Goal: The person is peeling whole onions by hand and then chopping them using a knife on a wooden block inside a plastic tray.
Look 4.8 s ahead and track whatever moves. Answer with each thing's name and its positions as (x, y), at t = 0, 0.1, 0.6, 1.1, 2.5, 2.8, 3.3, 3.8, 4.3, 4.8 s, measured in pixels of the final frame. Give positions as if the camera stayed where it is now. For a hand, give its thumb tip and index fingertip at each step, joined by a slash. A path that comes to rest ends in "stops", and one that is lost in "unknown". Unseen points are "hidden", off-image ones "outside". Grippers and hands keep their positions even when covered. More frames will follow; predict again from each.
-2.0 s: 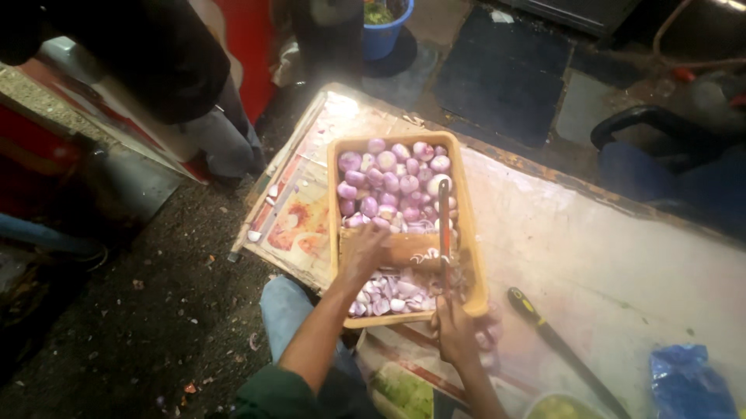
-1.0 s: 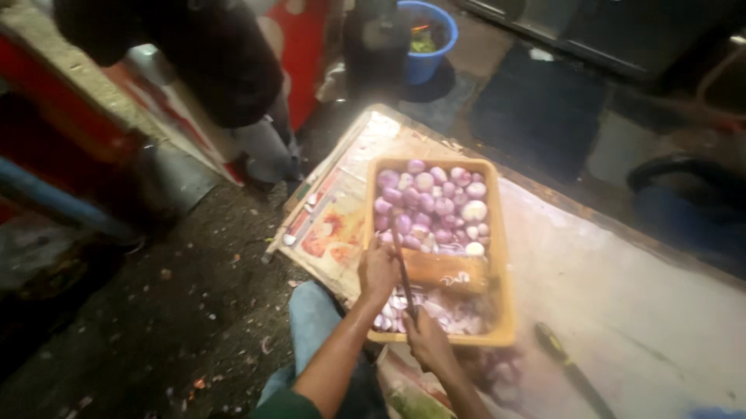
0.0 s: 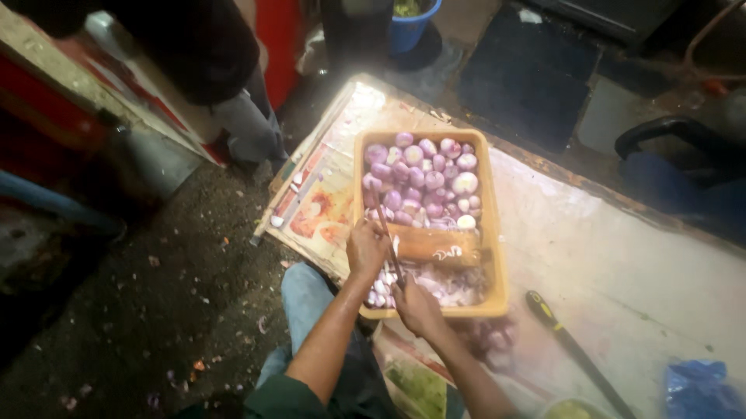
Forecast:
long knife with red blade: (389, 244) (385, 240) (383, 232) (380, 230) (386, 238) (385, 247) (379, 230) (387, 239) (387, 238) (385, 232)
right hand: (394, 284)/(402, 277) (388, 278)/(397, 275) (385, 272)/(394, 264) (383, 271)/(392, 265) (386, 268)/(396, 268) (384, 279)/(394, 278) (378, 264)/(391, 246) (390, 279)/(404, 272) (387, 274)/(401, 257) (382, 265)/(392, 254)

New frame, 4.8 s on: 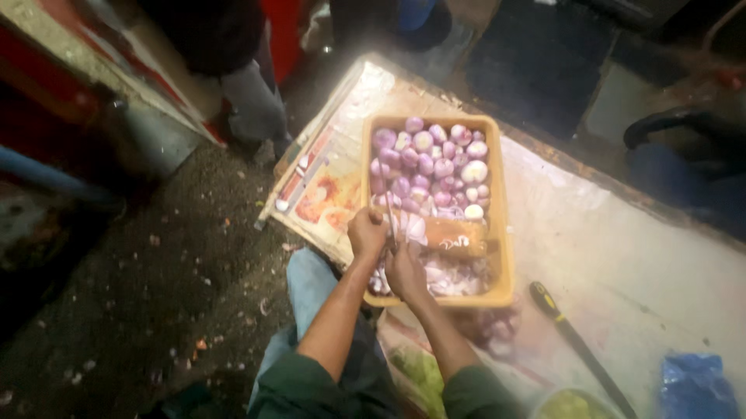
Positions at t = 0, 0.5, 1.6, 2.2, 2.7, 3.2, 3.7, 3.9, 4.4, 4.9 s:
long knife with red blade: (392, 221) (388, 223) (469, 216) (433, 236) (408, 234) (410, 230) (401, 237) (409, 242) (404, 240) (400, 231)
peeled red onion: hidden hidden (384, 169) (408, 226) (406, 228) (392, 230) stops
left hand: (383, 224)/(378, 221) (385, 221)/(378, 221) (402, 169)/(386, 155) (406, 237)/(398, 217) (405, 235)/(399, 219) (396, 238)/(397, 216) (396, 221)/(389, 218) (401, 220)/(398, 217) (398, 215)/(395, 216) (402, 220)/(393, 218)
right hand: (388, 253)/(398, 243) (387, 255)/(397, 247) (461, 264)/(449, 264) (424, 272)/(429, 271) (407, 259)/(413, 264) (410, 262)/(415, 261) (405, 268)/(413, 274) (411, 270)/(419, 276) (407, 266)/(412, 269) (403, 260)/(408, 264)

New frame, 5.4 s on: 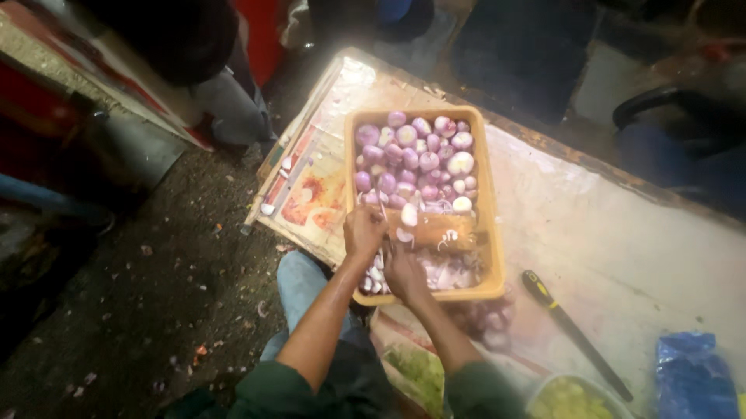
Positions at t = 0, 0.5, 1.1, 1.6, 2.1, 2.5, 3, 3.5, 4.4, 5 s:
long knife with red blade: (385, 221) (381, 220) (383, 225) (383, 231) (389, 229) (384, 227) (389, 231) (405, 226) (475, 236) (391, 242)
peeled red onion half: (409, 215) (409, 215) (409, 215) (409, 215) (409, 215) (409, 215) (409, 215) (403, 214) (392, 211) (379, 230)
left hand: (385, 221)/(381, 219) (383, 222)/(378, 219) (380, 223)/(377, 221) (380, 224)/(375, 222) (379, 227)/(377, 225) (377, 224)/(372, 219) (380, 224)/(373, 221) (389, 214)/(384, 213) (394, 222)/(403, 209) (382, 225)/(380, 222)
right hand: (388, 255)/(394, 250) (386, 255)/(393, 250) (381, 250)/(388, 250) (385, 260)/(391, 266) (392, 266)/(400, 270) (387, 256)/(392, 256) (391, 260)/(394, 253) (409, 267)/(406, 281) (461, 281)/(451, 280) (392, 272)/(398, 282)

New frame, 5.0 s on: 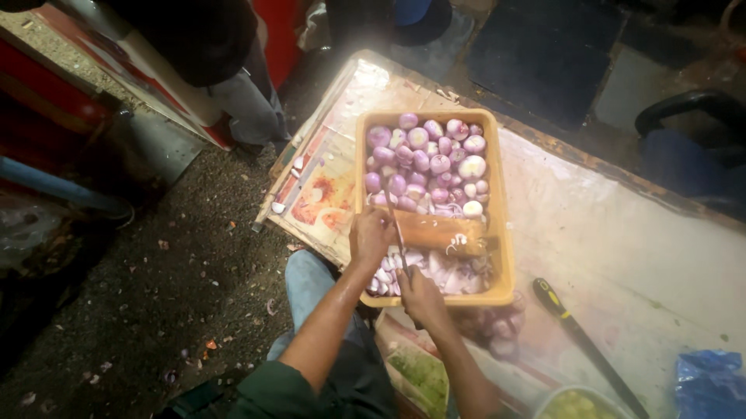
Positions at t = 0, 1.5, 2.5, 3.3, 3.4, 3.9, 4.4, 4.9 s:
long knife with red blade: (400, 242) (395, 241) (391, 240) (389, 237) (388, 237) (387, 231) stops
right hand: (399, 271)/(405, 282) (396, 271)/(403, 277) (392, 274)/(398, 283) (390, 265)/(395, 273) (390, 269)/(396, 276) (389, 266)/(397, 272) (387, 264)/(392, 269) (389, 269)/(396, 279)

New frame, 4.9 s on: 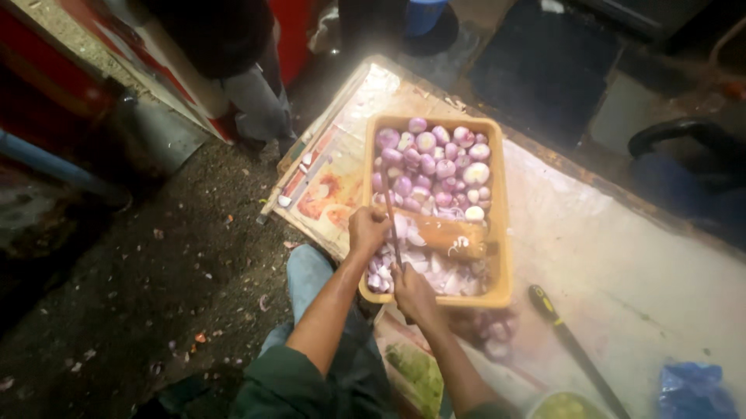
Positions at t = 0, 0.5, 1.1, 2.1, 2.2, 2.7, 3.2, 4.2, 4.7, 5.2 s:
long knife with red blade: (393, 230) (393, 235) (393, 223) (403, 224) (425, 222) (469, 216) (471, 219) (467, 216) (456, 217) (456, 214)
peeled red onion half: (386, 226) (386, 232) (386, 231) (395, 230) (407, 225) hidden hidden hidden hidden hidden
left hand: (390, 222)/(385, 222) (390, 224)/(384, 221) (387, 226)/(383, 221) (387, 217)/(385, 216) (401, 215)/(397, 217) (404, 186)/(411, 163) (402, 173)/(403, 176) (320, 165)/(315, 162) (410, 187)/(405, 162) (413, 188)/(411, 168)
right hand: (395, 268)/(400, 278) (395, 262)/(397, 273) (391, 250)/(397, 257) (402, 251)/(399, 255) (420, 262)/(414, 268) (456, 260)/(444, 266) (455, 262)/(443, 266) (449, 258)/(438, 268) (435, 260)/(430, 257) (435, 260)/(431, 256)

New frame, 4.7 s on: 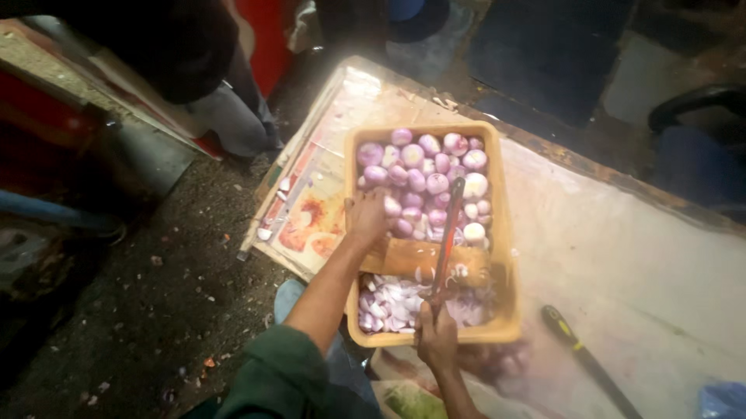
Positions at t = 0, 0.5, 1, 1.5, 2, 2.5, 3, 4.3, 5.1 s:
long knife with red blade: (445, 250) (445, 249) (420, 262) (407, 270) (411, 258) (418, 275) (417, 274) (408, 264) (406, 255)
whole peeled red onion: hidden (379, 202) (401, 269) (397, 261) (402, 274) (403, 268) (403, 267) (400, 268) (399, 262)
left hand: (393, 217)/(385, 189) (396, 217)/(393, 194) (394, 264)/(392, 253) (392, 265)/(388, 255) (402, 286)/(405, 257) (410, 268)/(410, 262) (409, 269)/(408, 263) (411, 260)/(406, 264) (410, 259)/(404, 260)
right hand: (424, 304)/(420, 297) (423, 305)/(420, 297) (411, 314)/(414, 310) (401, 309)/(409, 315) (408, 299)/(417, 294) (422, 317)/(435, 313) (421, 314)/(430, 307) (409, 296)/(417, 292) (404, 294)/(414, 289)

